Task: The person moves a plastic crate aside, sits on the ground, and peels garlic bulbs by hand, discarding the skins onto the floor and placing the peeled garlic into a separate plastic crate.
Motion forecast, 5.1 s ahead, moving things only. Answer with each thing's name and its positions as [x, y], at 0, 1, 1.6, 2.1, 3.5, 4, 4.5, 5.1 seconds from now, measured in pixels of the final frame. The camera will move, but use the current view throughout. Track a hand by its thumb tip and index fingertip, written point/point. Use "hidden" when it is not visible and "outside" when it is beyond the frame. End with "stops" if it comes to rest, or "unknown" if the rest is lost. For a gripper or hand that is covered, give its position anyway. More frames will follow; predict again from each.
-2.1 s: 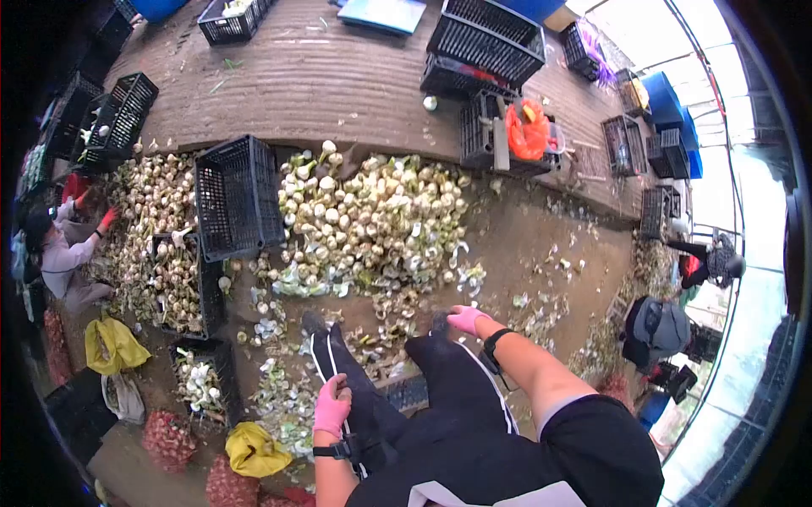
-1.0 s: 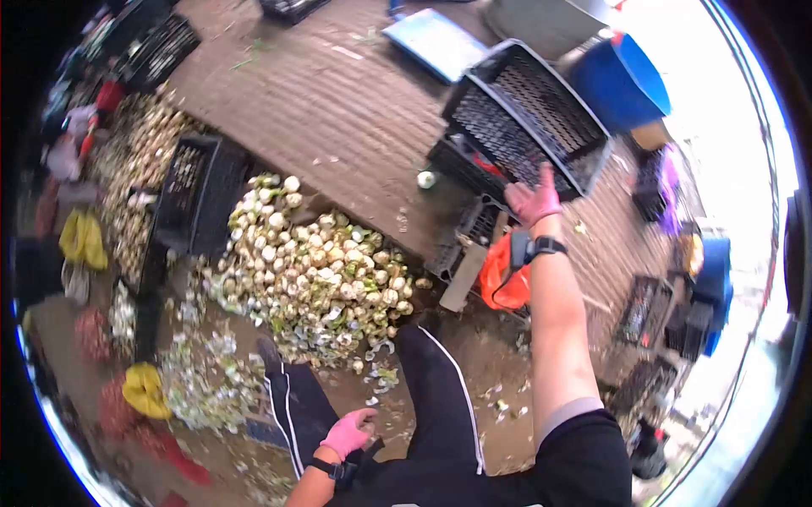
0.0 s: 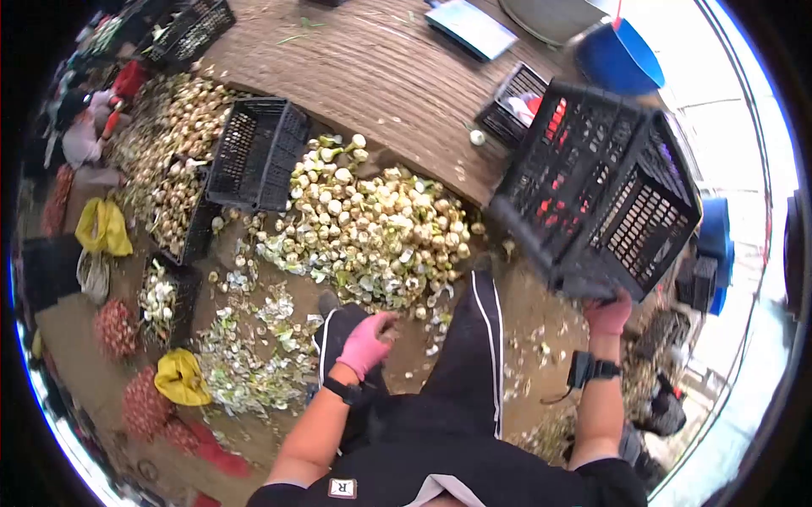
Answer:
black plastic crate: [596, 190] [490, 319] [490, 300] stops
left hand: [394, 334]/[395, 318] [351, 394]/[351, 385] [320, 384]/[320, 379] [336, 371]/[335, 367] [285, 374]/[280, 365] [296, 369]/[294, 362] [293, 383]/[291, 375] [322, 428]/[328, 427]
right hand: [619, 287]/[611, 272] [519, 338]/[519, 336] [355, 389]/[357, 382] [361, 387]/[365, 380] [396, 428]/[401, 432] [359, 414]/[372, 411] [309, 382]/[323, 371] [343, 402]/[344, 388]

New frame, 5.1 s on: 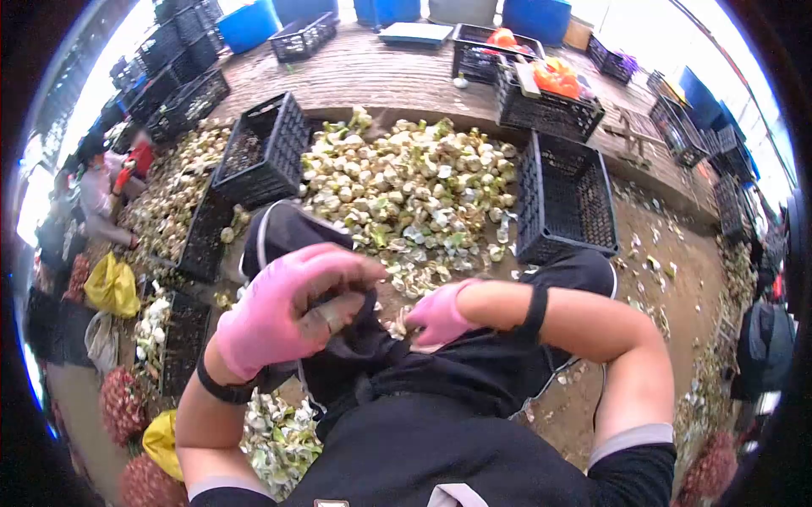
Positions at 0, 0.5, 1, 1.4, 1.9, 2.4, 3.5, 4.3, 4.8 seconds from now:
garlic bulb: hidden hidden [491, 201] [458, 173] [424, 215] [435, 195] [444, 230] [429, 204] [400, 190]
left hand: [357, 301]/[371, 275] [392, 144]/[401, 138] [389, 169]/[391, 161] [386, 171]/[389, 155] [408, 178]/[407, 170] [397, 169]/[410, 166] [399, 208]/[402, 202] [406, 197]/[406, 193] [375, 185]/[384, 183]
right hand: [419, 345]/[416, 329] [506, 203]/[507, 202] [485, 197]/[492, 194] [474, 151]/[462, 150] [419, 166]/[407, 183] [419, 204]/[437, 166] [444, 184]/[420, 193] [468, 194]/[458, 191] [434, 226]/[435, 203]

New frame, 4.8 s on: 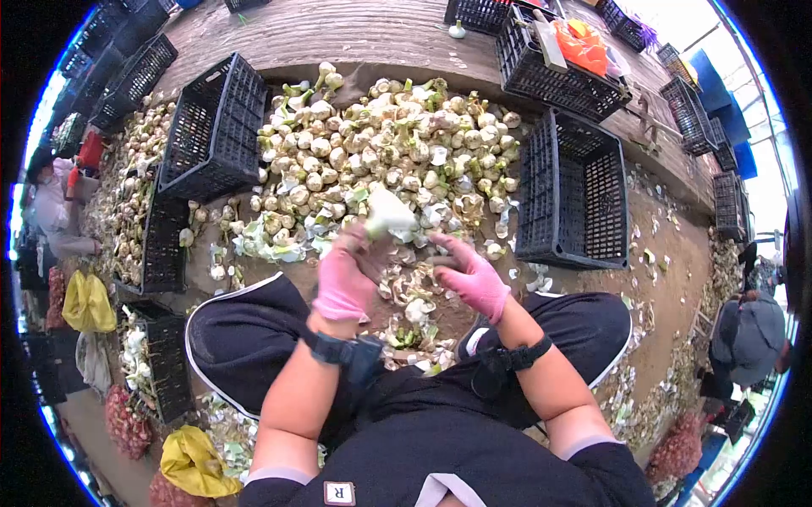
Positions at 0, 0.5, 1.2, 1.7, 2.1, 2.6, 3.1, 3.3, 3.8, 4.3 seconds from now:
garlic bulb: [388, 212] [210, 122] stops
garlic bulb: hidden hidden [404, 183] [430, 247] [445, 221] [424, 254] [437, 252] [435, 272] [441, 241] [438, 240]
left hand: [356, 226]/[369, 217] [302, 159]/[294, 142] [416, 201]/[413, 187] [426, 248]/[421, 240] [409, 203]/[421, 194] [395, 246]/[396, 210] [410, 271]/[429, 256] [394, 254]/[407, 240] [441, 284]/[434, 243] [424, 270]/[432, 254]
right hand: [437, 274]/[437, 235] [443, 262]/[438, 247] [435, 260]/[428, 251] [442, 261]/[440, 248] [437, 247]/[455, 213] [424, 271]/[436, 261] [433, 254]/[426, 228] [441, 230]/[414, 232] [451, 232]/[443, 219] [447, 234]/[446, 234]

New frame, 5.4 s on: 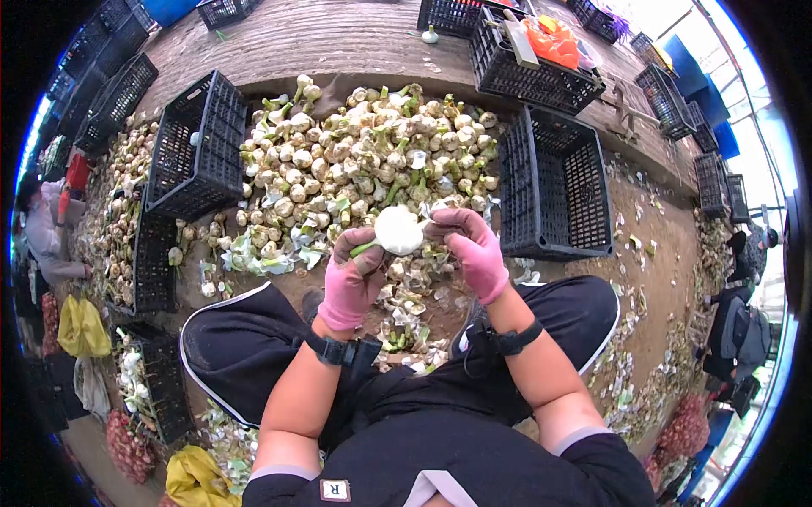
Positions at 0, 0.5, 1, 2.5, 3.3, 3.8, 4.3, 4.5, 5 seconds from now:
garlic bulb: [398, 231] [404, 227] [409, 235] [404, 250] [453, 261] [388, 203] [156, 153] hidden hidden
garlic bulb: hidden hidden hidden hidden [341, 207] [345, 219] [331, 215] [362, 225] [399, 257]
left hand: [378, 250]/[374, 234] [375, 242]/[394, 231] [388, 246]/[391, 245] [372, 257]/[385, 257] [356, 215]/[343, 204] [329, 223]/[329, 218] [315, 219]/[311, 207] [308, 212]/[316, 197] [372, 232]/[385, 218]
right hand: [450, 239]/[440, 216] [421, 254]/[422, 220] [421, 245]/[425, 235] [468, 248]/[468, 218] [448, 257]/[442, 251] [394, 181]/[384, 190] [344, 192]/[336, 211] [368, 228]/[371, 196] [392, 274]/[411, 239]

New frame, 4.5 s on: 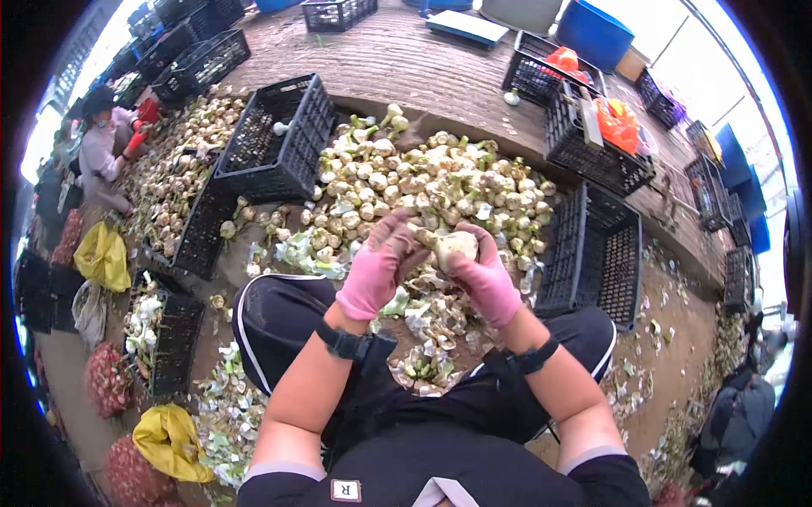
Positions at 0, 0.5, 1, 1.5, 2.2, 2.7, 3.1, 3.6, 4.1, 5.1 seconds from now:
garlic bulb: [455, 250] [474, 280] [482, 300] [476, 292] [467, 294] [579, 262] stops
garlic bulb: hidden hidden hidden hidden hidden hidden [477, 271] [474, 271] [467, 287] [467, 332]
left hand: [407, 228]/[413, 217] [455, 258]/[465, 250] [465, 300]/[473, 285] [429, 302]/[439, 264] [449, 289]/[451, 282] [422, 257]/[412, 238] [438, 262]/[432, 240] [455, 273]/[452, 258] [446, 264]/[457, 274] [425, 272]/[430, 262]
right hand: [453, 255]/[457, 230] [457, 298]/[486, 272] [498, 269]/[477, 264] [494, 270]/[483, 254] [458, 310]/[473, 275] [582, 260]/[574, 263] [462, 285]/[473, 268] [469, 288]/[481, 253] [469, 304]/[461, 294] [480, 308]/[456, 282]

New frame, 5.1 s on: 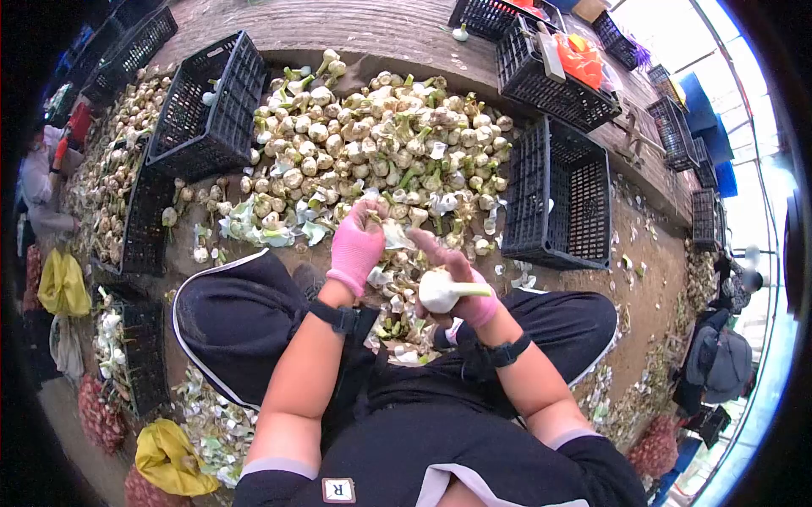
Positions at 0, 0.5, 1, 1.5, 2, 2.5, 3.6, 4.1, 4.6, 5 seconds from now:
garlic bulb: [438, 290] [440, 243] [437, 228] [436, 227] [406, 224] [425, 222] [441, 236] [444, 292] [439, 230] [440, 231]
left hand: [380, 225]/[385, 214] [427, 251]/[427, 235] [420, 246]/[420, 232] [421, 244]/[416, 233] [383, 229]/[404, 215] [401, 230]/[415, 229] [408, 234]/[413, 220] [387, 233]/[389, 221] [421, 243]/[421, 228] [416, 249]/[426, 239]
right hand: [450, 262]/[417, 233] [461, 236]/[450, 222] [455, 237]/[444, 226] [453, 238]/[451, 240] [461, 240]/[471, 203] [453, 230]/[450, 217] [442, 248]/[445, 219] [454, 257]/[410, 244] [462, 238]/[455, 212] [454, 247]/[454, 238]

